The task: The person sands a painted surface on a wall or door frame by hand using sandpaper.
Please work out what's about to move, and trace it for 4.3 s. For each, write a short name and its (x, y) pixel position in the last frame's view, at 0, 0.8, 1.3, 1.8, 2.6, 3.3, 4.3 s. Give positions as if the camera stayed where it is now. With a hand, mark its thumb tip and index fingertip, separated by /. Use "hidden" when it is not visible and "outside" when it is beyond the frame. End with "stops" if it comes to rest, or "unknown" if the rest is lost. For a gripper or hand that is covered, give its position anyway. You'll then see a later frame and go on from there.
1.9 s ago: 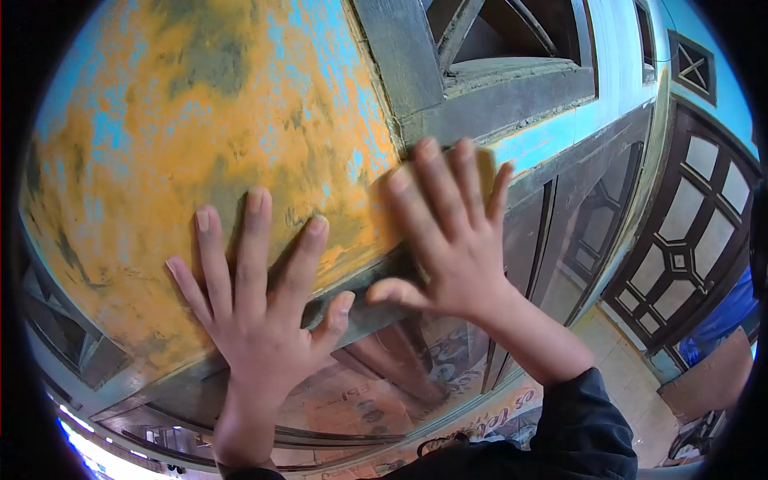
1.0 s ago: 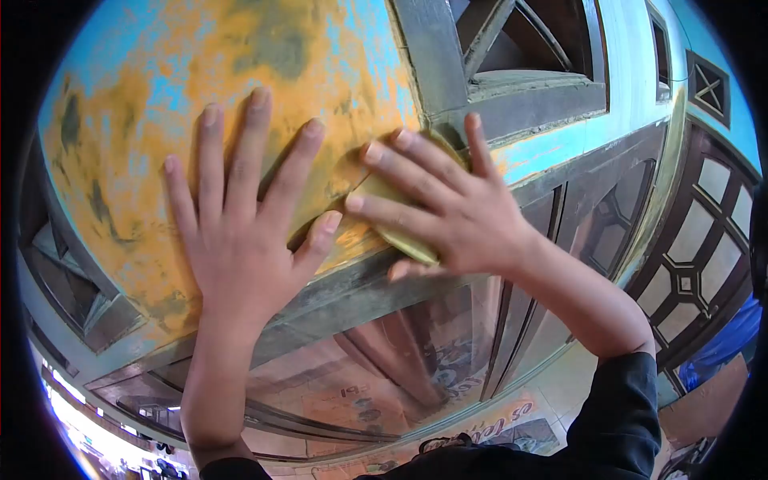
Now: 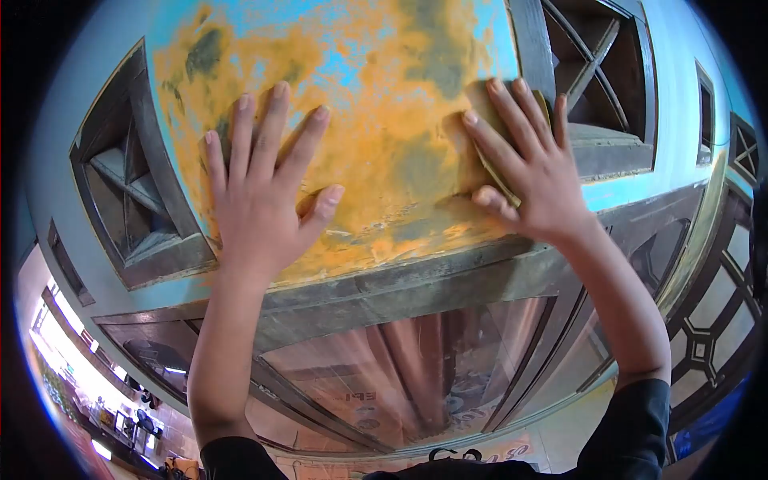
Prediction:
yellow-green folded sandpaper: (510, 144) (479, 203) (482, 160) (487, 120) (489, 200) (459, 123) (321, 156)
left hand: (330, 183)/(317, 113) (326, 184)/(303, 112) (328, 187)/(310, 111) (362, 141)/(339, 61) (381, 150)/(385, 69) (268, 96)/(256, 26) (225, 134)/(218, 73)
right hand: (474, 190)/(464, 117) (448, 266)/(432, 193) (445, 245)/(434, 159) (449, 194)/(447, 96) (463, 266)/(444, 185) (430, 194)/(416, 101) (307, 233)/(283, 150)

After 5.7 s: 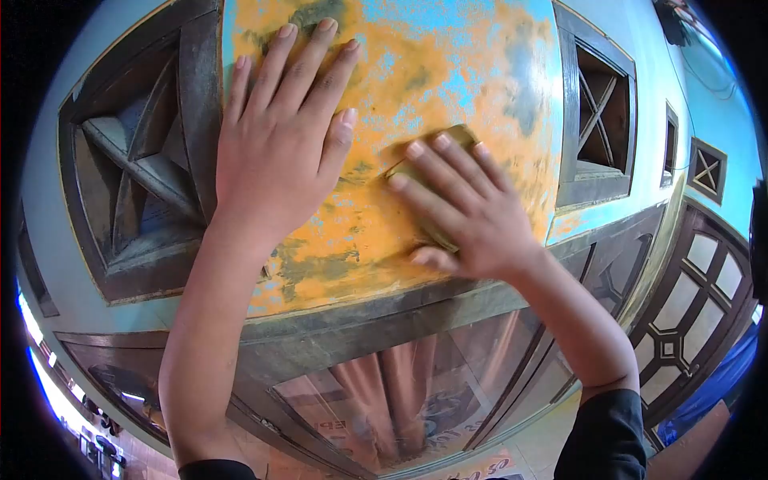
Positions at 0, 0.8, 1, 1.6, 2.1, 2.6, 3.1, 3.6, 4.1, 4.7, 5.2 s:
yellow-green folded sandpaper: (440, 182) (502, 82) (451, 168) (517, 86) (497, 101) (437, 180) (465, 114) (482, 100) (443, 199) (446, 196) (505, 143)
left hand: (338, 108)/(352, 45) (346, 116)/(355, 43) (351, 118)/(356, 45) (348, 119)/(358, 45) (354, 131)/(357, 55) unknown
right hand: (409, 256)/(397, 174) (442, 132)/(457, 46) (425, 248)/(408, 160) (468, 125)/(478, 47) (443, 149)/(457, 62) (421, 250)/(393, 169) (448, 164)/(429, 108) (437, 143)/(433, 72) (423, 253)/(408, 185) (423, 255)/(407, 186) (451, 190)/(456, 121)

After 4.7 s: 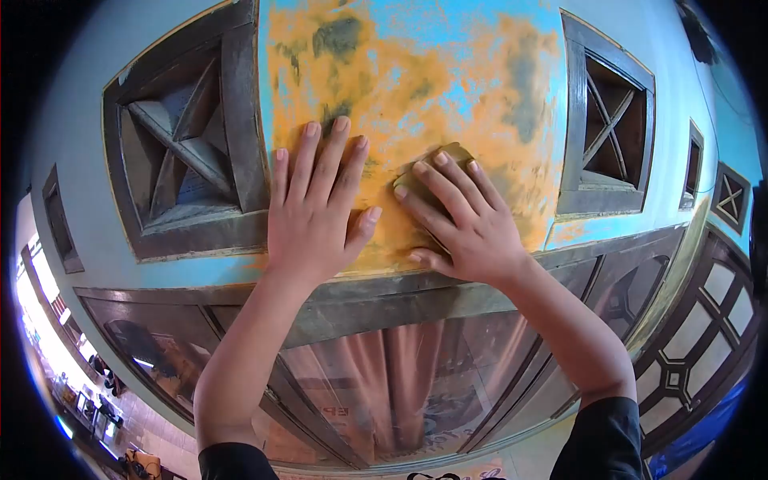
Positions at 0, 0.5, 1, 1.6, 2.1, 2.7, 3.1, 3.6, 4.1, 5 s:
yellow-green folded sandpaper: (440, 192) (495, 148) (434, 208) (470, 155) (431, 231) (409, 257) (419, 239) (436, 271) (436, 274) (405, 268)
right hand: (417, 241)/(407, 181) (445, 187)/(451, 127) (416, 252)/(397, 204) (437, 196)/(433, 140) (413, 270)/(399, 223) (359, 297)/(377, 243) (368, 276)/(388, 221) (389, 306)/(403, 260) (394, 309)/(400, 264) (367, 307)/(368, 268)

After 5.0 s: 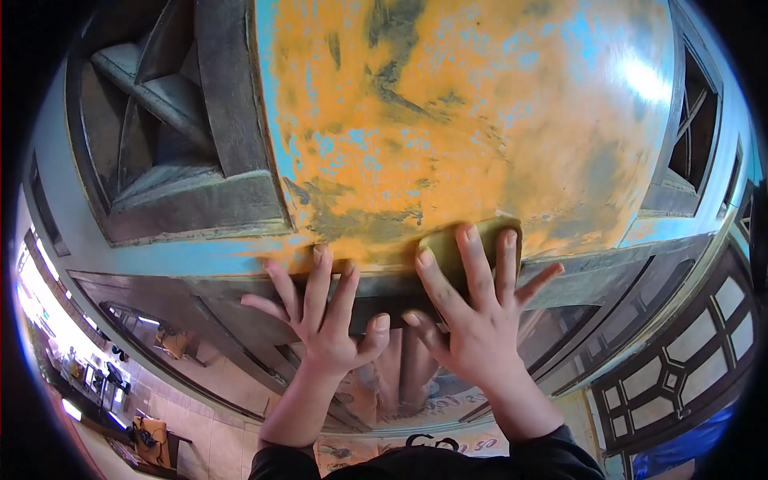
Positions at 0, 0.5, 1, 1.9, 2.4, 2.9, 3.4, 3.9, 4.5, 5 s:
yellow-green folded sandpaper: (469, 262) (454, 273) (433, 270) (406, 266) (396, 266) (422, 282) (436, 266) (494, 274) (507, 255) (512, 267)
left hand: (384, 314)/(351, 262) (334, 312)/(287, 254) (335, 314)/(314, 270) (303, 324)/(282, 272) (303, 326)/(283, 274) (302, 326)/(280, 274) (303, 331)/(282, 275) (341, 324)/(309, 261) (411, 322)/(395, 272) (408, 320)/(388, 271)
right hand: (411, 311)/(418, 258) (390, 315)/(396, 262) (369, 316)/(372, 265) (353, 312)/(347, 264) (343, 313)/(341, 268) (365, 313)/(366, 267) (377, 304)/(378, 254) (432, 302)/(443, 256) (443, 293)/(456, 238) (454, 301)/(469, 252)

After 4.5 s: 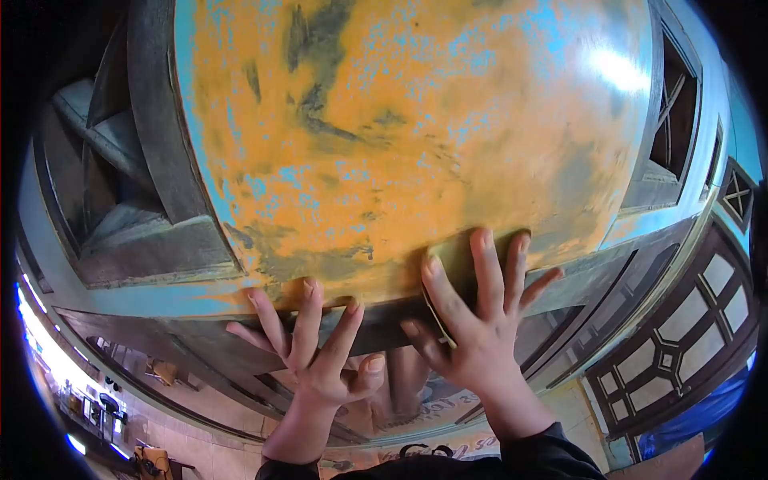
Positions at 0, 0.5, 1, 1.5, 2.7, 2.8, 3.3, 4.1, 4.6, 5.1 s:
yellow-green folded sandpaper: (474, 276) (481, 287) (530, 256) (536, 261) (554, 276) (558, 265) (548, 261) (508, 288) (471, 267) (398, 303)
left hand: (376, 355)/(356, 302) (373, 351)/(350, 302) (376, 347)/(347, 295) (402, 344)/(366, 285) (440, 336)/(419, 290) (445, 340)/(413, 283) (431, 344)/(404, 292) (287, 325)/(251, 286) (269, 329)/(235, 289) (254, 338)/(215, 293)
right hand: (409, 320)/(417, 264) (422, 326)/(432, 277) (463, 298)/(483, 242) (480, 301)/(498, 248) (501, 304)/(521, 261) (499, 298)/(524, 248) (485, 299)/(510, 245) (442, 326)/(460, 276) (399, 313)/(417, 252) (338, 344)/(340, 295)

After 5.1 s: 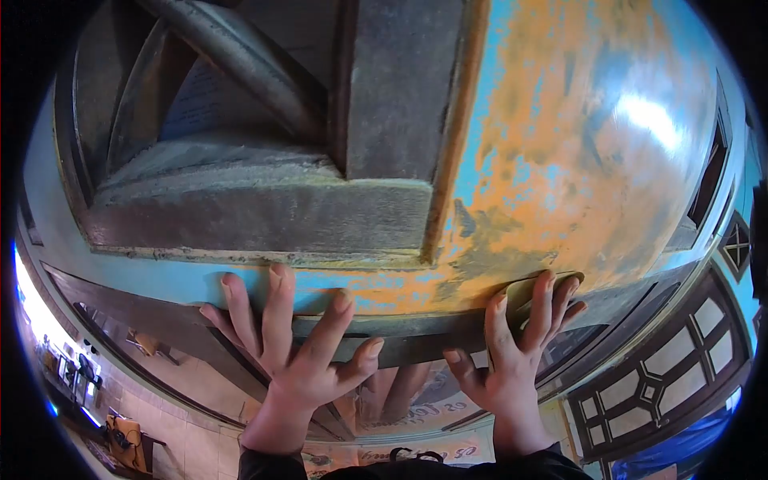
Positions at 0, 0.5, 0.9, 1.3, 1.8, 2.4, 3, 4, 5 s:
yellow-green folded sandpaper: (530, 307) (489, 290) (476, 302) (464, 314) (469, 285) (472, 287) (525, 258) (619, 232) (677, 197)
left hand: (371, 343)/(329, 285) (374, 352)/(344, 290) (368, 358)/(340, 294) (363, 345)/(352, 292) (364, 345)/(353, 295) (366, 346)/(344, 291) (362, 347)/(337, 291) (477, 304)/(501, 226) (545, 249)/(594, 140)
right hand: (447, 347)/(476, 297) (399, 343)/(417, 286) unknown

